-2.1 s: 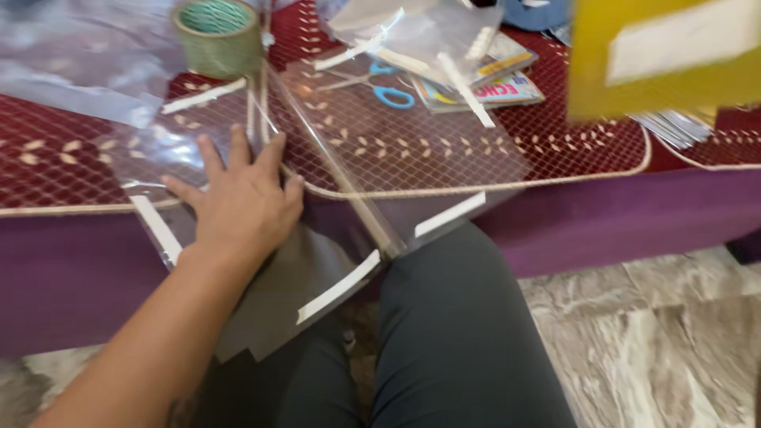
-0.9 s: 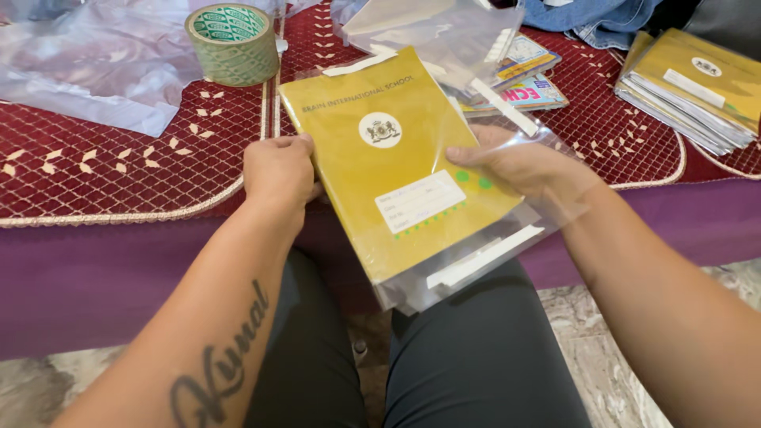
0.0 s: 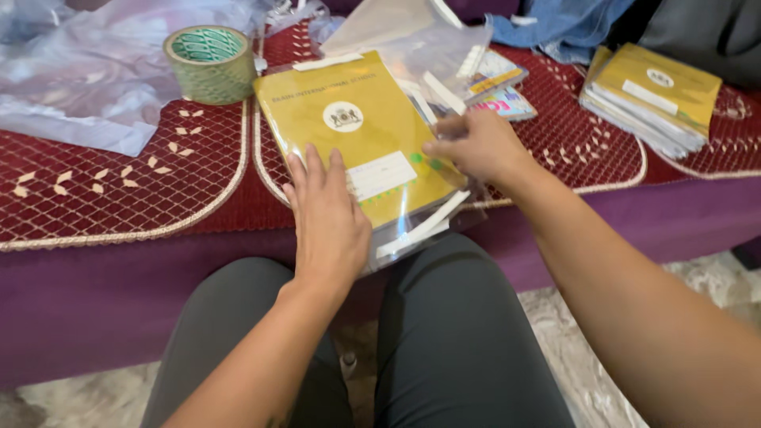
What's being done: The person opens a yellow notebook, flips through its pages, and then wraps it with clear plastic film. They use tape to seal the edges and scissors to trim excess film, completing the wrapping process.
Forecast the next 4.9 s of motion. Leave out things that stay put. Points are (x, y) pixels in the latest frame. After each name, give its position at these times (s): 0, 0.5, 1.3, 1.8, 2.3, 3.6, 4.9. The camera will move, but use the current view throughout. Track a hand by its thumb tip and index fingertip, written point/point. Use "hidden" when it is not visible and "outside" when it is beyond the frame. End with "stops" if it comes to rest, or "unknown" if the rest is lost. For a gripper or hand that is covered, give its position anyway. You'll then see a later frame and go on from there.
yellow school notebook: (359, 143) (356, 149) (340, 156) (355, 154) (351, 201) (373, 204) (348, 203)
clear plastic book cover: (369, 155) (364, 149) (322, 175) (370, 169) (363, 198) (376, 194) (351, 193)
left hand: (348, 199)/(333, 153) (297, 168)/(275, 138) (269, 151)/(293, 141) (315, 157)/(321, 154) (344, 235)/(346, 223) (250, 217)/(242, 224) (217, 204)/(235, 201)
right hand: (431, 151)/(439, 133) (455, 51)/(398, 72) (396, 122)/(380, 113) (452, 131)/(444, 145) (429, 155)/(428, 147) (487, 174)/(482, 177) (452, 209)/(443, 188)

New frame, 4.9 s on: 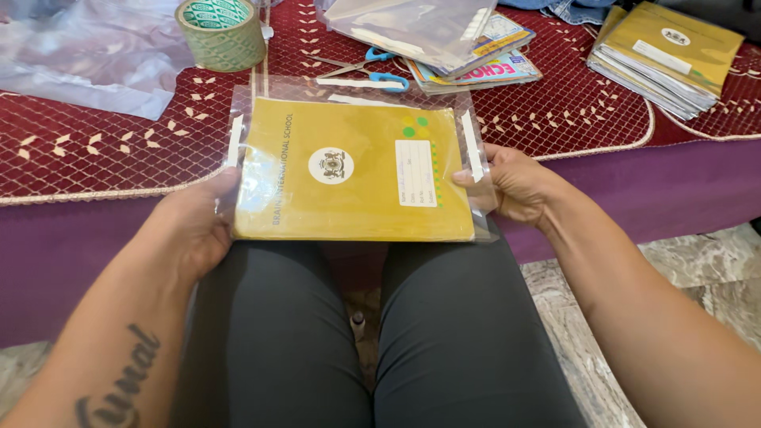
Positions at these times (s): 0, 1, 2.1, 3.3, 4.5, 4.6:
yellow school notebook: (354, 171) (323, 183) (244, 158) (249, 165) (251, 159) (250, 158)
clear plastic book cover: (357, 162) (323, 172) (244, 149) (247, 157) (255, 154) (255, 154)
blue-handled scissors: (363, 68) (363, 68) (359, 54) (466, 141) (431, 206) (430, 205)
left hand: (230, 170)/(247, 169) (214, 189)/(200, 190) (332, 168)/(336, 164) (372, 176)/(380, 182) (381, 157)/(379, 166) (382, 156)/(380, 166)
right hand: (456, 178)/(448, 159) (435, 160)/(444, 160) (377, 70)/(371, 48) (473, 182)/(444, 161) (438, 225)/(405, 230) (438, 224)/(405, 228)

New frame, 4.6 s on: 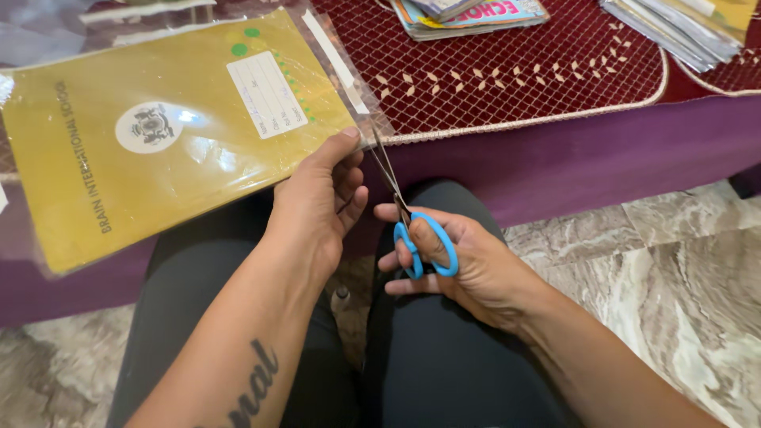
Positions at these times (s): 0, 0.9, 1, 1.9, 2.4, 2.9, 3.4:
yellow school notebook: (170, 133) (167, 125) (167, 125) (174, 128) (169, 114) (158, 105) (161, 109)
clear plastic book cover: (176, 127) (178, 121) (179, 122) (185, 125) (180, 112) (170, 103) (174, 107)
blue-handled scissors: (403, 212) (405, 210) (405, 211) (405, 216) (483, 197) (437, 155) (437, 157)
left hand: (350, 131)/(348, 143) (355, 134)/(349, 144) (355, 135)/(349, 143) (354, 140)/(346, 149) (341, 140)/(340, 143) (329, 152)/(331, 156) (332, 156)/(336, 160)
right hand: (417, 222)/(380, 217) (418, 218)/(380, 215) (418, 218)/(380, 215) (408, 227)/(381, 234) (512, 208)/(453, 219) (483, 170)/(425, 181) (469, 182)/(425, 183)

